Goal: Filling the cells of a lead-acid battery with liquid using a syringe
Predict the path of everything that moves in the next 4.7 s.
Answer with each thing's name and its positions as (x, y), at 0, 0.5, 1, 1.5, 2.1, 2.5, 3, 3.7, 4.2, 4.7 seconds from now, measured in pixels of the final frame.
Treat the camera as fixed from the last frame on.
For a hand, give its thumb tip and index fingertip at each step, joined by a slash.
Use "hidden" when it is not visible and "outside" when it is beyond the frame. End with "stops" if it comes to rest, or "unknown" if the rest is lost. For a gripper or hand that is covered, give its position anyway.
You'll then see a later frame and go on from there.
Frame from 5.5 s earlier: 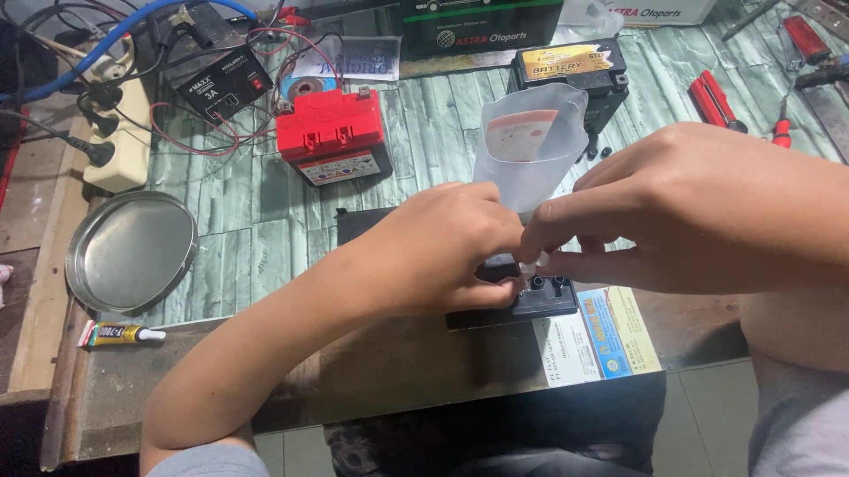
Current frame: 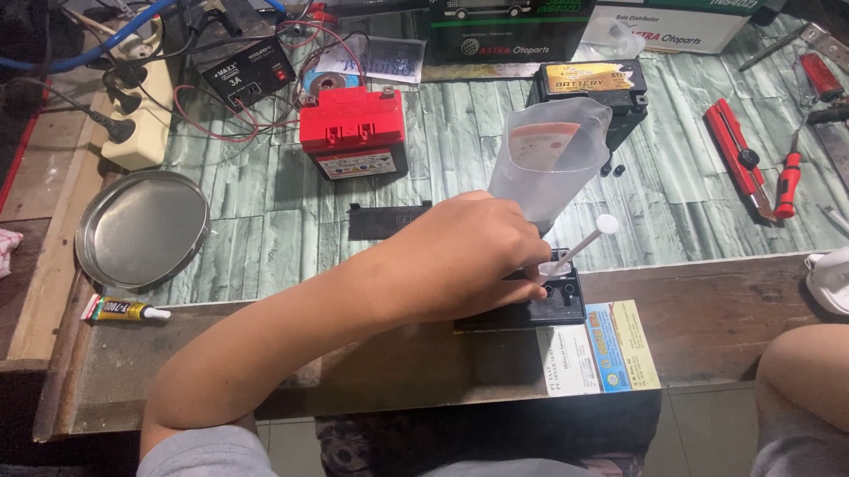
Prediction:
white plastic syringe: (573, 252) (572, 251) (564, 254) (561, 259) stops
left hand: (537, 291)/(514, 280) (536, 293)/(517, 280) (529, 308)/(510, 279) (495, 339)/(502, 276) (495, 342)/(516, 267) (497, 340)/(492, 276) (497, 342)/(498, 275) (498, 341)/(515, 275) stops

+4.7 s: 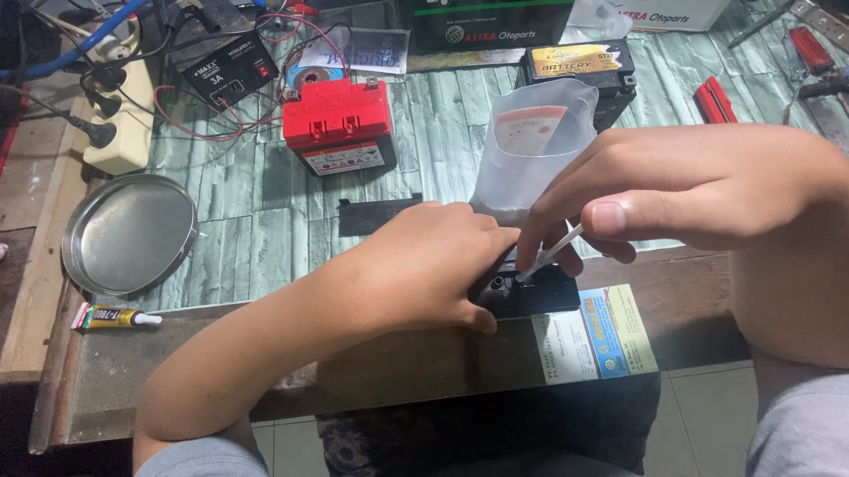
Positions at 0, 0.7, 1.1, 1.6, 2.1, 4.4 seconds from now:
white plastic syringe: (552, 249) (558, 251) (555, 251) (553, 249) (551, 251) (714, 80)
right hand: (587, 219)/(526, 272) (597, 231)/(532, 270) (594, 227)/(532, 274) (589, 219)/(528, 267) (588, 222)/(530, 271) outside/(725, 76)

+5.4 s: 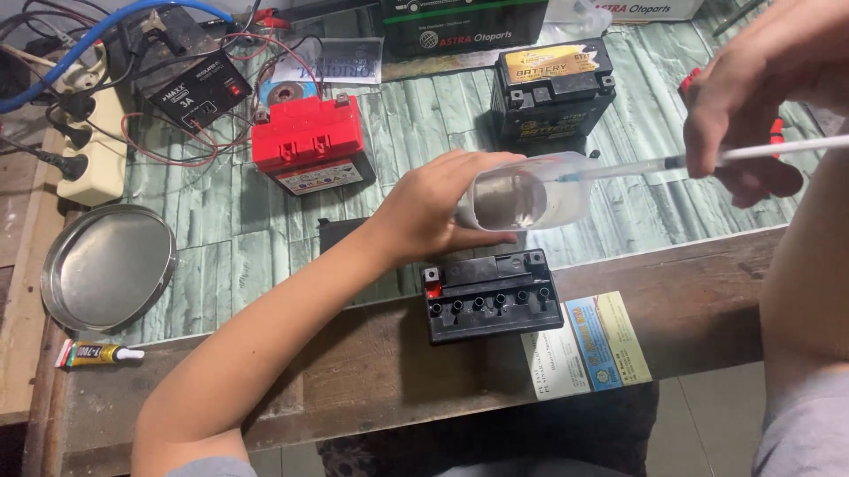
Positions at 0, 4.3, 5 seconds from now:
white plastic syringe: (690, 160) hidden (575, 278)
translucent plastic measuring jug: (528, 195) (513, 151) (513, 151)
left hand: (512, 246)/(516, 163) (483, 355)/(475, 253) (487, 354)/(476, 253)

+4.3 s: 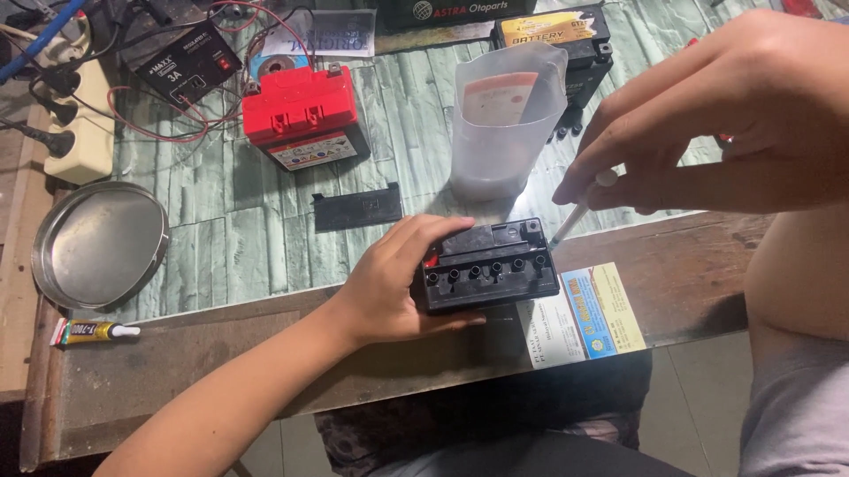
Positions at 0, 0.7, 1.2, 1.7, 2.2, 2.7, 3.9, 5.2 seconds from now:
white plastic syringe: hidden (569, 242) (556, 251) (579, 240) (601, 218) (601, 228) stops
left hand: (479, 324)/(470, 224) (482, 324)/(471, 223) (478, 335)/(470, 220) (564, 276)/(563, 251) (570, 259)/(558, 253) (561, 315)/(567, 222) (477, 323)/(470, 228) (483, 318)/(476, 222)

